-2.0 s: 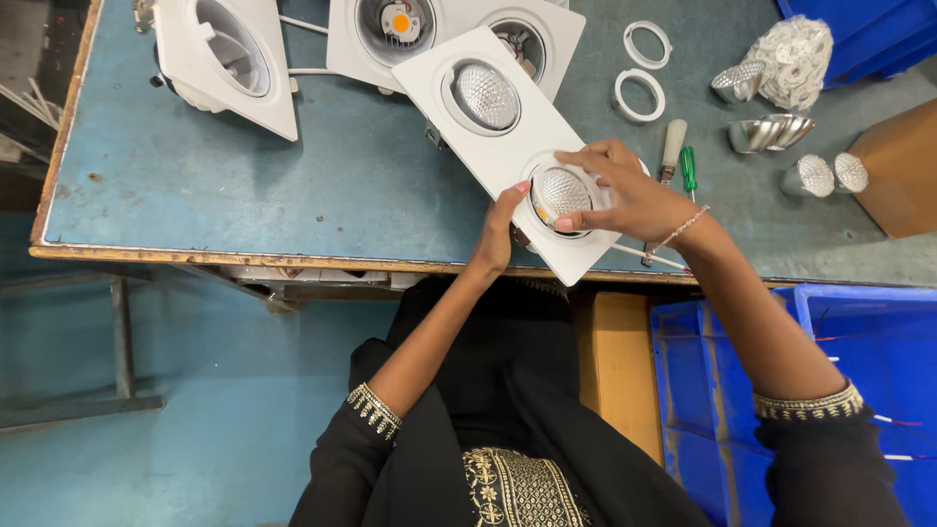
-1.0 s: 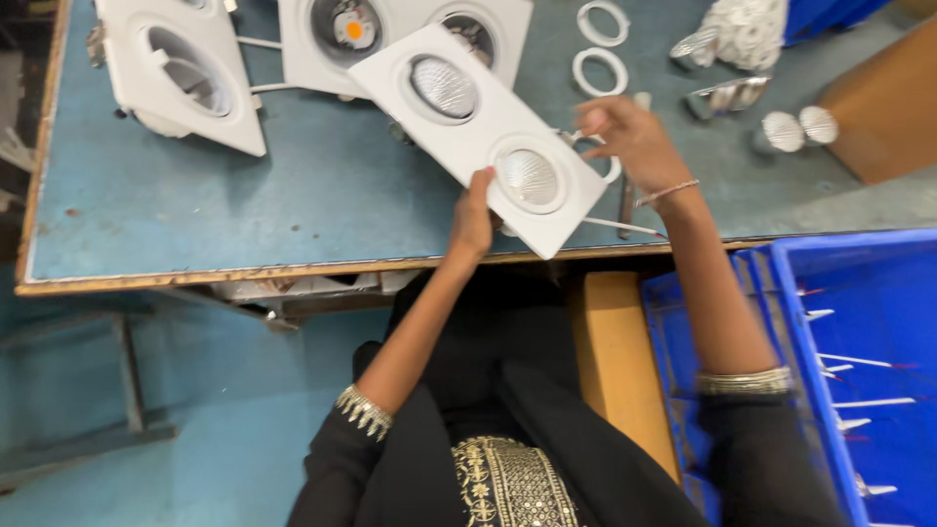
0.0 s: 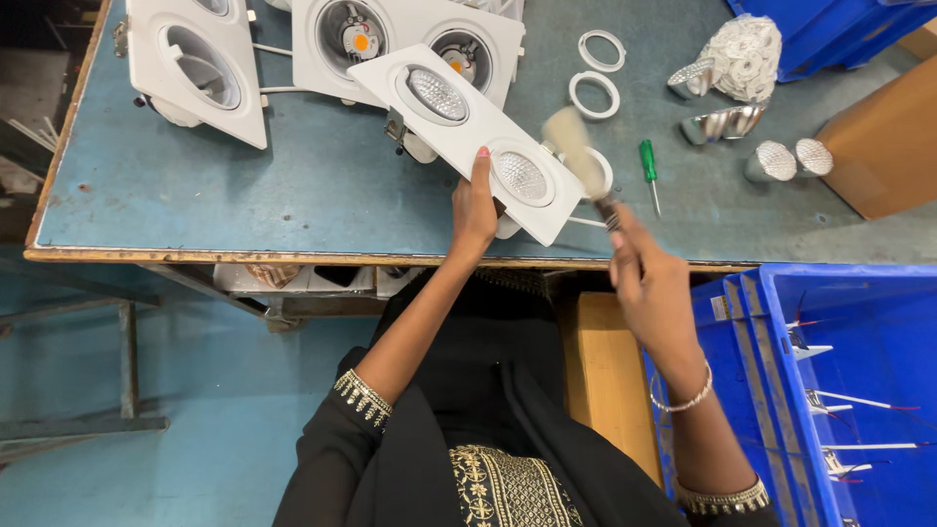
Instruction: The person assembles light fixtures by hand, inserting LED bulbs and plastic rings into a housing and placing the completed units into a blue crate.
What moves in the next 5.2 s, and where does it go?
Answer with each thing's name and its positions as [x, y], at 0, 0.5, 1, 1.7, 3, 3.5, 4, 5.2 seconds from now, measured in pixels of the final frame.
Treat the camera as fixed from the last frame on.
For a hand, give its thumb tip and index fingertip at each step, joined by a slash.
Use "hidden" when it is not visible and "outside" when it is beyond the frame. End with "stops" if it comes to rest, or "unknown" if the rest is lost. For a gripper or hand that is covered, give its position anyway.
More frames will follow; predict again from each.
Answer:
white twin-lamp light fixture with reflectors: [471, 139] [471, 140] [473, 143] [465, 169] [464, 245] [483, 234] [483, 235] [484, 196]
metal file with cream handle: [603, 202] [651, 163] [614, 162] [680, 189] stops
left hand: [479, 152]/[494, 157] [479, 155]/[496, 156] [480, 158]/[498, 160] [438, 163]/[447, 162] [466, 147]/[451, 160] [531, 143]/[498, 145] [540, 169]/[529, 180] [494, 115]/[496, 133]
right hand: [606, 245]/[594, 217] [641, 201]/[641, 166] [626, 206]/[621, 174] [632, 196]/[626, 193] [505, 240]/[522, 182] [514, 226]/[556, 185] [513, 229]/[551, 183] [512, 175]/[541, 120]

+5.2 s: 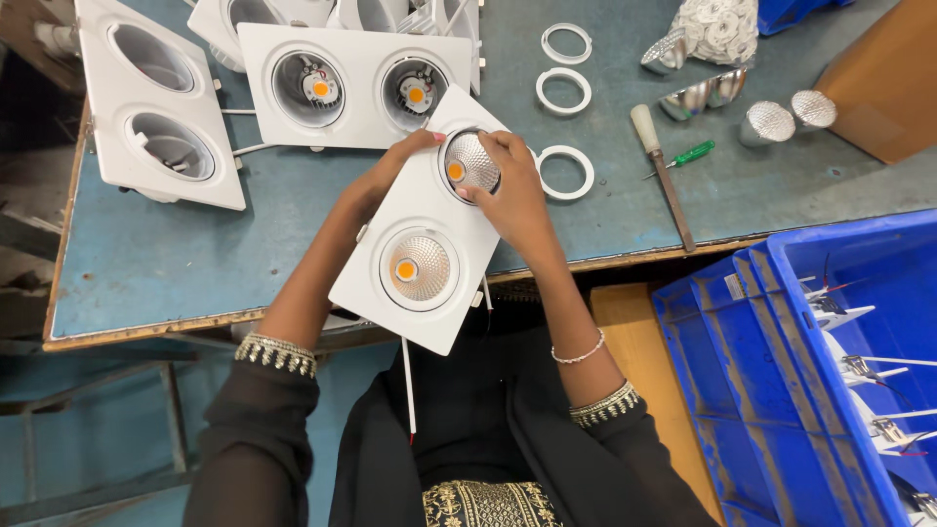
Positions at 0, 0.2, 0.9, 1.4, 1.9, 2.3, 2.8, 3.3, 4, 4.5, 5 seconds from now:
white twin-lamp light fixture with reflectors: [439, 220] [441, 217] [432, 215] [439, 215] [443, 212] [441, 216] [446, 218] [446, 215] [442, 208] [460, 222] [467, 219]
white plastic ring: [565, 44] [565, 44] [567, 42] [574, 22] [565, 162] [551, 168] stops
white plastic ring: [564, 173] [564, 173] [564, 173] [564, 173] [564, 173] [564, 173] [564, 173] [564, 173] [540, 225] [504, 143] [497, 137]
left hand: [434, 138]/[446, 154] [435, 135]/[447, 153] [415, 132]/[438, 145] [414, 136]/[442, 148] [412, 136]/[436, 145] [417, 141]/[445, 148] [422, 141]/[446, 148] [422, 141]/[449, 144] [414, 132]/[439, 141] [422, 149]/[442, 137] [431, 145]/[450, 139]
right hand: [461, 195]/[481, 136] [460, 197]/[479, 131] [554, 69]/[569, 61] [590, 48]/[599, 42] [568, 187]/[571, 171] [458, 179]/[445, 136] [471, 190]/[448, 137] [475, 184]/[461, 134] [523, 257]/[537, 191] [469, 171]/[502, 124] [465, 141]/[493, 137]

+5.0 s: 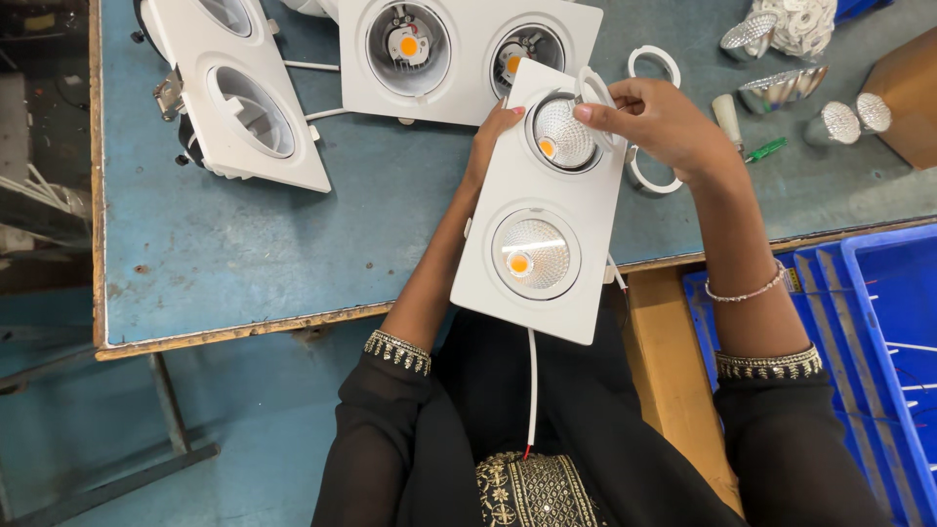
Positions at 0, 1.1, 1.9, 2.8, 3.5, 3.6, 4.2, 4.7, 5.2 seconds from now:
white twin-lamp light fixture with reflectors: [546, 196] [545, 196] [545, 192] [549, 195] [552, 196] [553, 196] [564, 200] [558, 207] [569, 212]
white plastic ring: [594, 108] [571, 124] [573, 123] [575, 124] [574, 123] [572, 122] [586, 135] [585, 148] [592, 153]
left hand: [519, 110]/[537, 105] [517, 108]/[535, 95] [516, 107]/[535, 97] [521, 107]/[537, 99] [518, 110]/[531, 100] [518, 111]/[532, 98] [534, 115]/[545, 100] [549, 118]/[556, 113] [568, 115]/[560, 122]
right hand: [585, 117]/[597, 110] [539, 152]/[597, 100] [551, 162]/[593, 90] [552, 153]/[589, 90] [549, 152]/[582, 84] [550, 153]/[584, 84] [599, 129]/[599, 93] [613, 116]/[602, 116] [605, 123]/[598, 122]

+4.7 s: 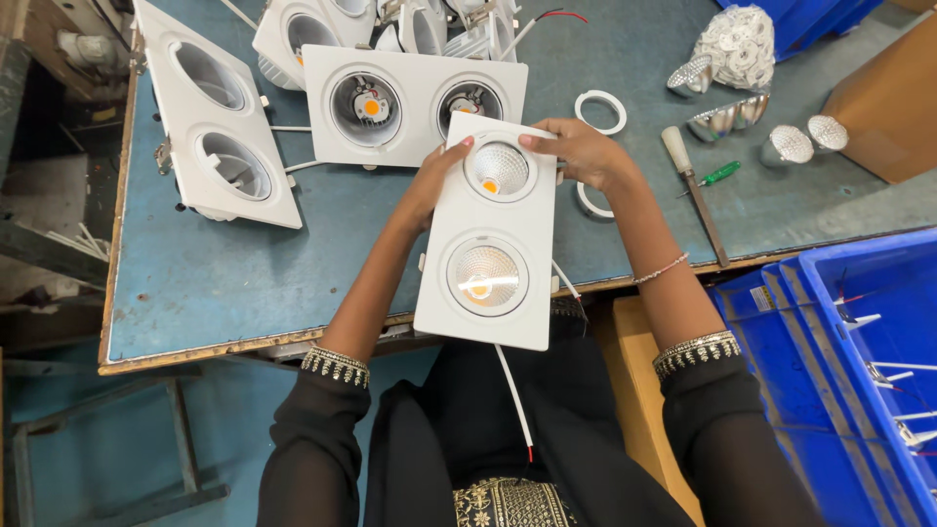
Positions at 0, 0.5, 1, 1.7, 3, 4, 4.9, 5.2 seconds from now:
white twin-lamp light fixture with reflectors: [490, 224] [501, 228] [515, 240] [495, 240] [467, 214] [467, 224] stops
white plastic ring: [499, 167] [509, 171] [526, 188] [516, 197] [501, 172] [500, 185] stops
left hand: [466, 145]/[480, 143] [480, 140]/[484, 150] [509, 151]/[513, 159] [521, 158]/[535, 165] [507, 138]/[507, 150] [523, 174]/[488, 120] [506, 178]/[493, 128] [508, 168]/[490, 121]
right hand: [523, 139]/[522, 142] [522, 147]/[521, 147] [544, 171]/[537, 155] [506, 261]/[509, 242] [519, 173]/[508, 134] [525, 175]/[509, 151] [517, 184]/[509, 166] [516, 183]/[509, 161]

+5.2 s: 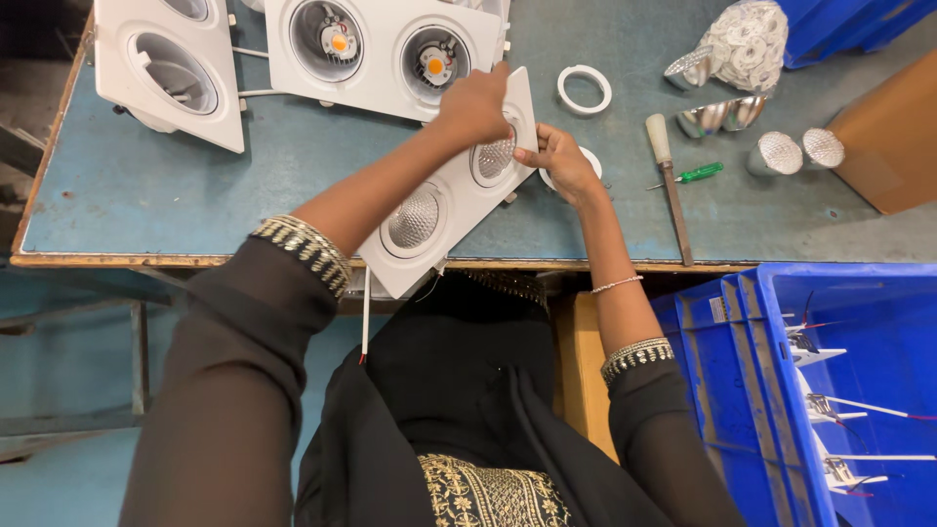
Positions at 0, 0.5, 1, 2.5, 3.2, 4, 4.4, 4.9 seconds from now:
white twin-lamp light fixture with reflectors: [454, 190] [454, 184] [452, 187] [466, 214] [731, 333] outside outside [908, 350]
white plastic ring: [495, 151] [500, 150] [500, 152] [493, 166] [704, 246] hidden hidden hidden
left hand: [508, 138]/[495, 85] [511, 108]/[503, 127] [509, 108]/[515, 123] [475, 172]/[452, 167] [660, 239]/[657, 230] [822, 339]/[806, 333] [834, 343]/[828, 338] [842, 338]/[834, 333]
right hand: [514, 154]/[509, 131] [502, 143]/[527, 92] [489, 138]/[520, 96] [508, 277]/[510, 247] [689, 370]/[670, 364] outside outside [920, 344]/outside

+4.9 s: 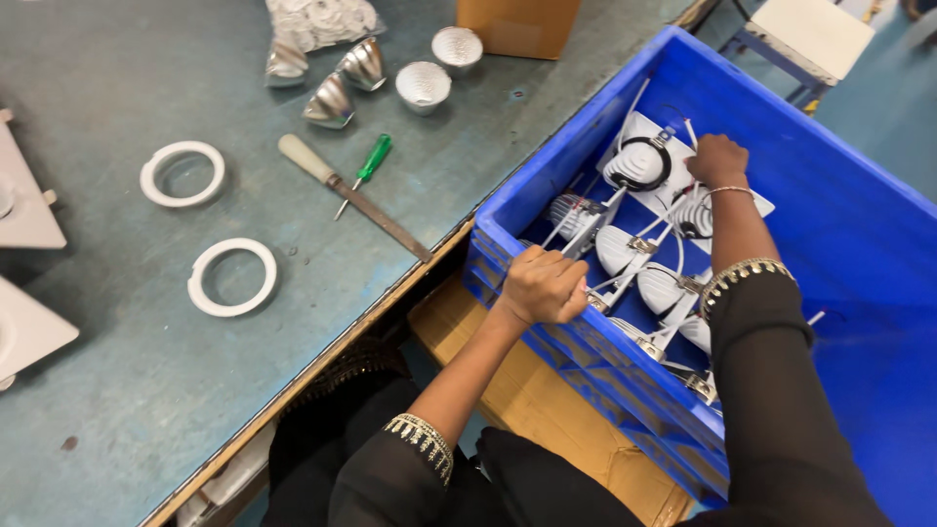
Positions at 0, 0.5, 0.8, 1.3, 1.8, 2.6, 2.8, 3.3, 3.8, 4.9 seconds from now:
white twin-lamp light fixture with reflectors: [674, 179] [662, 185] [668, 194] [525, 401] [525, 401] hidden hidden hidden hidden hidden
white twin-lamp housing with bare LEDs: outside outside outside outside outside [50, 495] [53, 493] [55, 488] [66, 485] [63, 468]
left hand: [581, 278]/[574, 275] [582, 285]/[578, 276] [590, 286]/[585, 276] [119, 438]/[58, 419] outside outside outside outside outside outside
right hand: [680, 161]/[700, 149] [661, 208]/[670, 206] [660, 216]/[668, 218] [462, 473]/[452, 448] outside [58, 498]/[40, 466] [52, 500]/[37, 466] [73, 486]/[60, 443] outside outside

